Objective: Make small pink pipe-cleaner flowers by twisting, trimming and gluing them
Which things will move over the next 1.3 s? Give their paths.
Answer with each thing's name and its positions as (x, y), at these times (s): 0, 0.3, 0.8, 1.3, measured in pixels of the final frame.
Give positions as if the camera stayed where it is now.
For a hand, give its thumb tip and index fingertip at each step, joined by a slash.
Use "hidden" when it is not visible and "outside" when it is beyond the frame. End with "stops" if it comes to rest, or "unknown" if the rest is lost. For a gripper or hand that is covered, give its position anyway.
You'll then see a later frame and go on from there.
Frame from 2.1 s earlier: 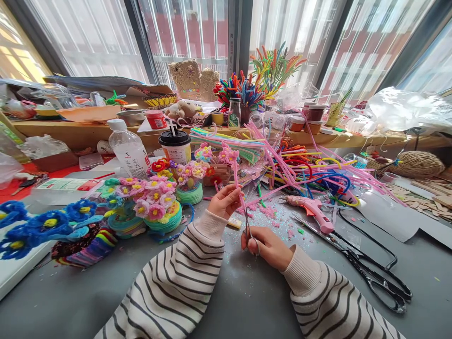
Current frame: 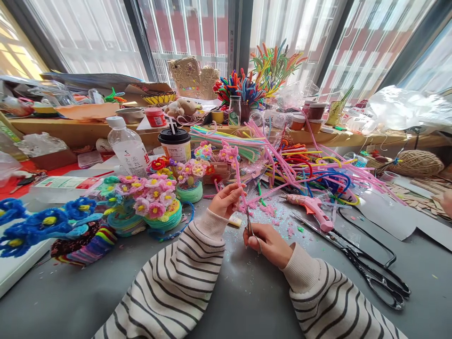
right hand: (249, 240)/(249, 248) (249, 237)/(251, 248) (247, 239)/(252, 250) (245, 231)/(255, 246)

